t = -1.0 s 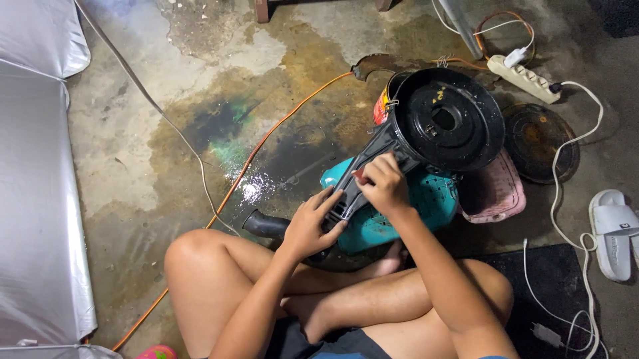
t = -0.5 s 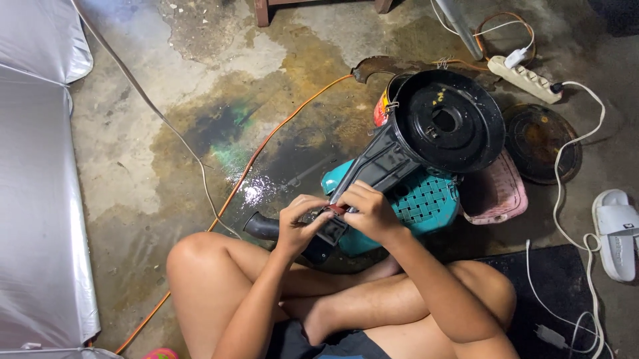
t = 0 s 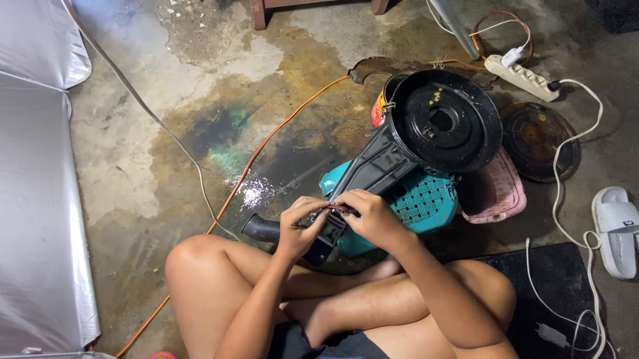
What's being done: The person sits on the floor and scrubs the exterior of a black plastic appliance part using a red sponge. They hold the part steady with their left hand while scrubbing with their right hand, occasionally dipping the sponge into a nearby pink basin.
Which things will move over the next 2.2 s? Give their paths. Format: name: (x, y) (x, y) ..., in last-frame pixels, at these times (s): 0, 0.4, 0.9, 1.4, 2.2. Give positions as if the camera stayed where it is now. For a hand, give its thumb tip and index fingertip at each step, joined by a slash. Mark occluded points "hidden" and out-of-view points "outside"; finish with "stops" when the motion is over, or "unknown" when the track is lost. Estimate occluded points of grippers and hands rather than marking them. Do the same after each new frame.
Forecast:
small red scrubber: (337, 208) (337, 206) (406, 135) (374, 157) (385, 142)
left hand: (327, 210)/(329, 204) (331, 211)/(323, 189) (344, 222)/(331, 190) stops
right hand: (343, 210)/(337, 208) (352, 201)/(338, 199) (376, 153)/(373, 157) (360, 180)/(351, 183) (363, 168)/(361, 179)

